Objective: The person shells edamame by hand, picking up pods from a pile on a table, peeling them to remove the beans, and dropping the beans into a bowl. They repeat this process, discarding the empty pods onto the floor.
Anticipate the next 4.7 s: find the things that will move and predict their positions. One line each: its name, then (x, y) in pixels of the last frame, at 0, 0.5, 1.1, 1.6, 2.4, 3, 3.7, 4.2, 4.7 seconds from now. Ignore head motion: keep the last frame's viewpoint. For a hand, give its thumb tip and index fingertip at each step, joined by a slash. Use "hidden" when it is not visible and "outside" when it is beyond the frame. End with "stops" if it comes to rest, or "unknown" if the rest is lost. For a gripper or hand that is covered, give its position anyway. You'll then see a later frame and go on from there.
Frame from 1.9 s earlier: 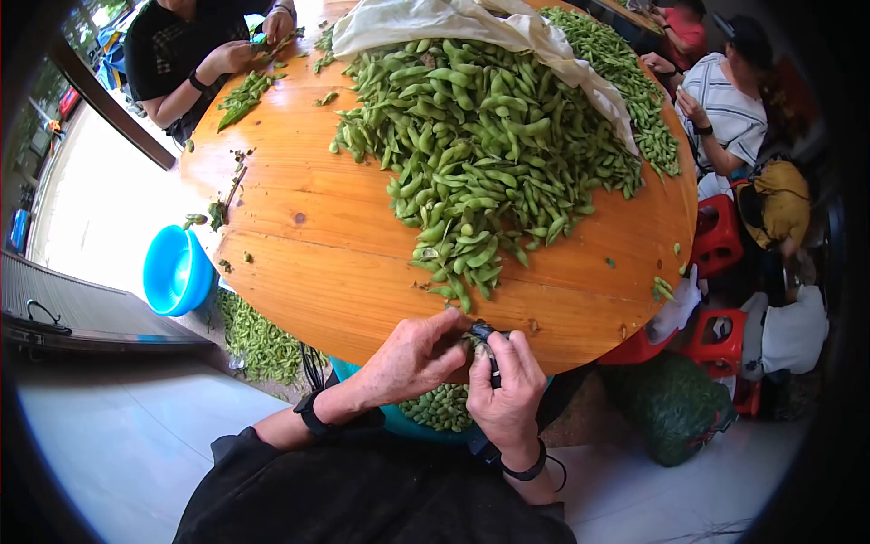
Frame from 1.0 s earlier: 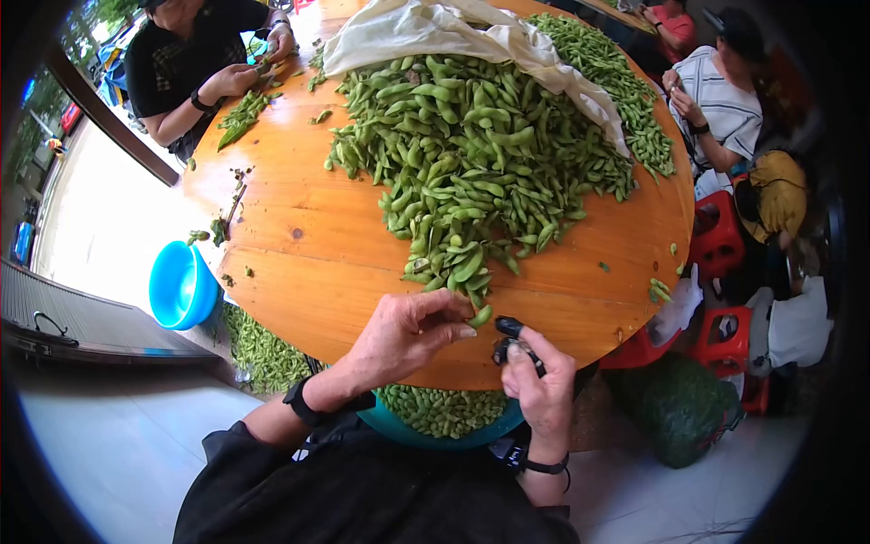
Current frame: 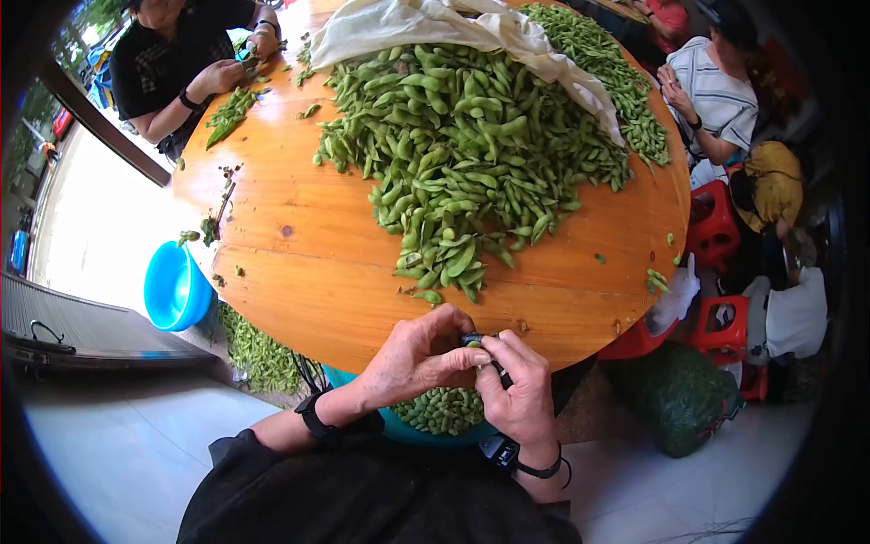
small black shelling tool: (478, 343) (492, 369) (486, 356) (478, 333) (633, 421) (484, 330) (485, 336) stops
green edamame pod: (474, 347) (474, 368) (474, 351) (461, 334) (615, 407) hidden hidden hidden hidden
green edamame pod: (428, 296) (428, 296) (428, 296) (428, 296) (428, 296) (468, 332) (474, 346) stops
left hand: (479, 356)/(473, 336) (474, 364)/(474, 355) (466, 359)/(469, 345) (453, 340)/(480, 320) (417, 333)/(439, 312) (457, 335)/(459, 335) (465, 333)/(465, 343) (472, 345)/(462, 350) (464, 346)/(468, 343)
right hand: (480, 362)/(478, 343) (488, 375)/(484, 359) (486, 366)/(484, 350) (471, 352)/(476, 330) (628, 421)/(632, 405) (488, 349)/(479, 330) (488, 351)/(478, 340) (483, 363)/(483, 347) (489, 357)/(493, 344)

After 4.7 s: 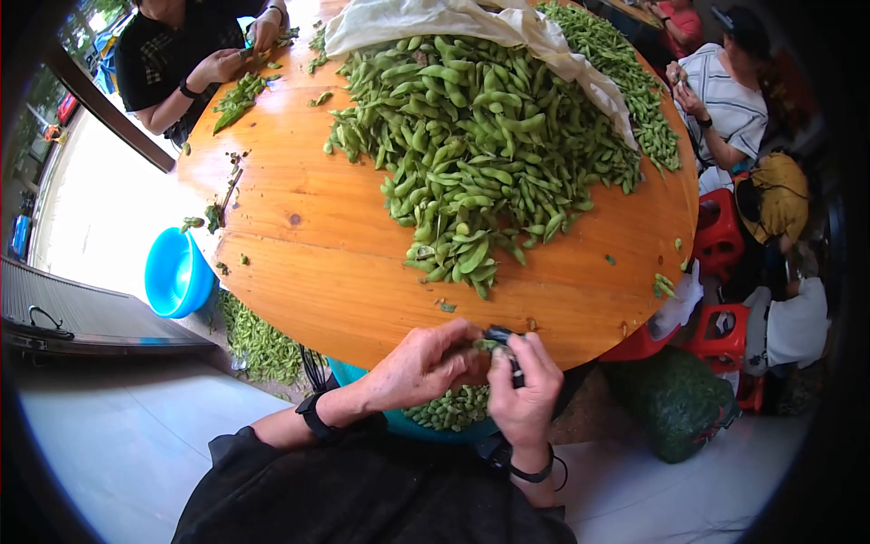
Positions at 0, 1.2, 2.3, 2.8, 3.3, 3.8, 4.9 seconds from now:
small black shelling tool: (500, 337) (477, 311) (483, 337) (620, 418) (476, 325) (471, 343) (593, 432)
green edamame pod: hidden (480, 313) (475, 351) (616, 423) hidden hidden hidden
green edamame pod: hidden hidden hidden hidden (462, 328) (465, 350) (590, 437)
left hand: (475, 344)/(478, 340) (467, 324)/(462, 320) (454, 349)/(484, 318) (428, 287)/(457, 268) (448, 335)/(448, 324) (454, 351)/(452, 337) (483, 451)/(520, 415)
right hand: (500, 355)/(504, 342) (484, 327)/(470, 307) (481, 357)/(482, 341) (612, 431)/(611, 412) (476, 347)/(468, 328) (481, 358)/(468, 344) (592, 444)/(589, 426)

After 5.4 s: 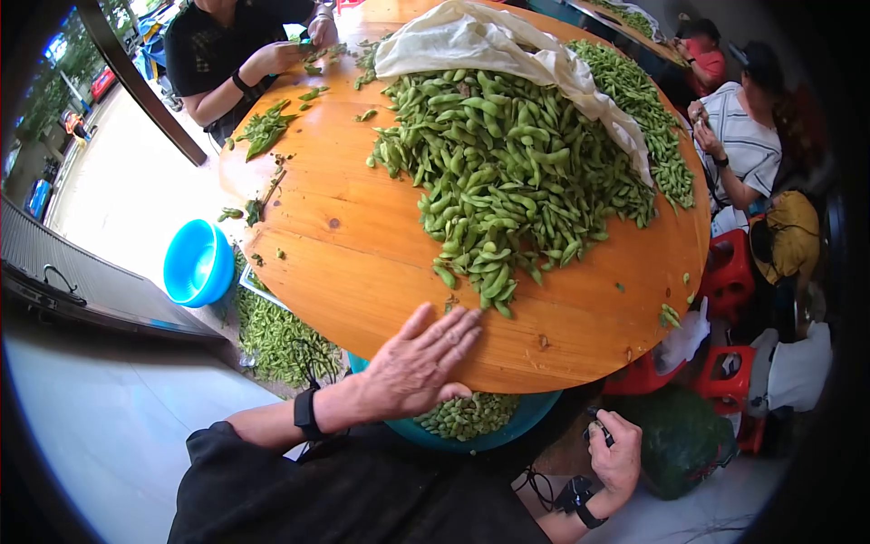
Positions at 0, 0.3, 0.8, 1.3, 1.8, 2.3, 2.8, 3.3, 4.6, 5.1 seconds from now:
small black shelling tool: (598, 422) (585, 417) (567, 405) (491, 343) (495, 347) (492, 350) (628, 445) (535, 368) (499, 354) (497, 356)
green edamame pod: (444, 276) (444, 276) (419, 247) (484, 336) (494, 355) (481, 357) hidden hidden hidden hidden
green edamame pod: hidden hidden hidden (435, 260) (435, 260) (435, 260) (437, 266) (433, 281) (489, 361) (491, 370)
left hand: (473, 395)/(473, 325) (421, 343)/(412, 281) (405, 261)/(404, 247) (470, 349)/(468, 339) (482, 356)/(489, 332) (471, 362)/(492, 328) (428, 269)/(429, 252) (430, 287)/(425, 279) (478, 366)/(478, 368) (477, 360)/(480, 372)
right hand: (595, 428)/(593, 414) (581, 429)/(581, 416) (566, 413)/(567, 402) (492, 360)/(481, 339) (501, 365)/(491, 355) (491, 366)/(492, 352) (622, 448)/(625, 436) (535, 384)/(531, 364) (497, 376)/(495, 365) (503, 375)/(493, 365)

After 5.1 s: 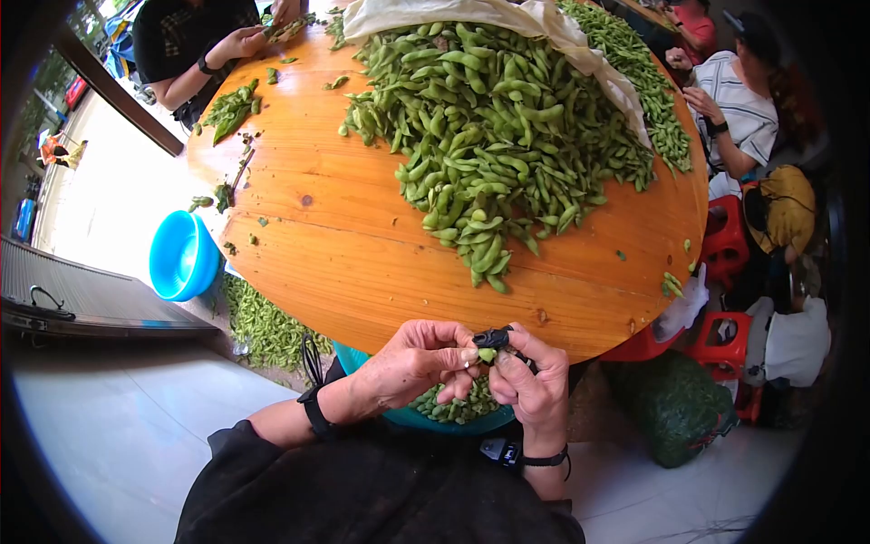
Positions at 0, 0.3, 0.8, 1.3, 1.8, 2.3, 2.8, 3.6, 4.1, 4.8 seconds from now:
small black shelling tool: (493, 339) (492, 348) (535, 361) (617, 398) (552, 341) (540, 346) (499, 333) (473, 338) (485, 339) (468, 334)
green edamame pod: (487, 355) (488, 364) (514, 374) hidden hidden hidden hidden hidden hidden hidden
handful of edamame pods: hidden hidden (485, 260) (487, 260) (487, 257) (461, 281) stops
green edamame pod: hidden hidden hidden hidden hidden hidden (482, 316) (475, 349) (466, 337) (450, 337)
left hand: (471, 345)/(475, 357) (486, 365)/(467, 363) (443, 374)/(473, 348) (451, 285)/(490, 266) (481, 305)/(502, 277) (442, 358)/(479, 327) (460, 325)/(469, 319) (454, 359)/(449, 356) (455, 346)/(458, 358) (438, 340)/(468, 330)
right hand: (500, 359)/(490, 348) (495, 367)/(496, 349) (534, 379)/(537, 368) (613, 409)/(616, 394) (557, 353)/(555, 337) (545, 356)/(543, 342) (499, 350)/(491, 331) (490, 358)/(474, 335) (479, 354)/(479, 345) (468, 353)/(468, 336)

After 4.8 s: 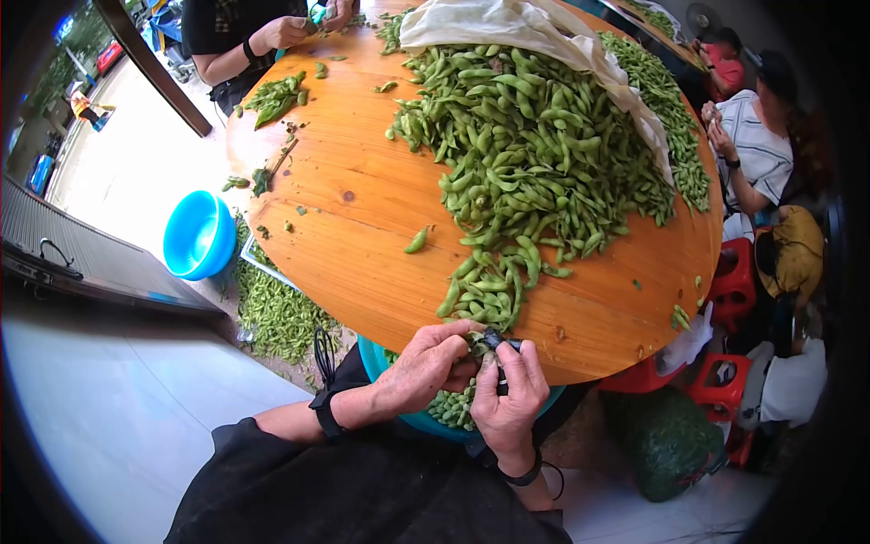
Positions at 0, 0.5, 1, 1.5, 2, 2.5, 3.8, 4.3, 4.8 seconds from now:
small black shelling tool: (495, 341) (624, 429) (513, 331) (498, 326) (503, 337) (504, 347) (507, 337) (501, 342) (504, 360)
green edamame pod: (477, 343) (604, 427) hidden hidden hidden hidden hidden hidden hidden
green edamame pod: (449, 301) (449, 301) (451, 301) (489, 332) (501, 349) (492, 352) hidden hidden hidden
green edamame pod: hidden hidden hidden hidden hidden hidden (513, 340) (505, 348) (487, 347)
left hand: (465, 344)/(494, 338) (456, 417)/(487, 406) (442, 309)/(446, 298) (473, 341)/(476, 329) (485, 351)/(483, 362) (484, 362)/(490, 336) (499, 350)/(492, 356) (496, 364)/(486, 366) (478, 363)/(473, 364)
right hand: (492, 359)/(495, 342) (620, 435)/(619, 422) (515, 347)/(514, 328) (498, 349)/(491, 333) (508, 358)/(501, 348) (501, 366)/(504, 349) (514, 361)/(504, 339) (502, 366)/(500, 349) (494, 374)/(496, 360)

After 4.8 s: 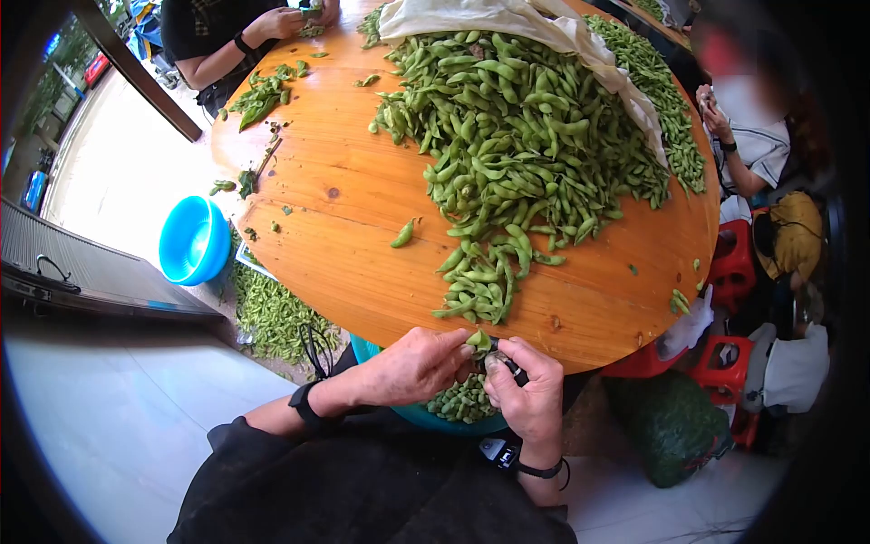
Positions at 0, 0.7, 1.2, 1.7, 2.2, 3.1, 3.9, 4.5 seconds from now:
small black shelling tool: (498, 352) (631, 421) (495, 328) (495, 331) (495, 335) (515, 329) (495, 337) (505, 364)
green edamame pod: (478, 340) (599, 421) hidden hidden hidden hidden hidden hidden
green edamame pod: hidden hidden (481, 337) (486, 342) (487, 348) (499, 346) (500, 347) (491, 349)
left hand: (470, 357)/(465, 358) (444, 346)/(453, 324) (463, 341)/(468, 330) (471, 345)/(470, 338) (478, 348)/(478, 350) (484, 357)/(495, 364) (475, 337)/(468, 348) (468, 363)/(482, 342)
right hand: (488, 367)/(489, 353) (628, 423)/(627, 411) (493, 349)/(491, 333) (494, 351)/(491, 337) (496, 355)/(492, 340) (512, 348)/(511, 339) (496, 354)/(487, 343) (487, 373)/(487, 359)

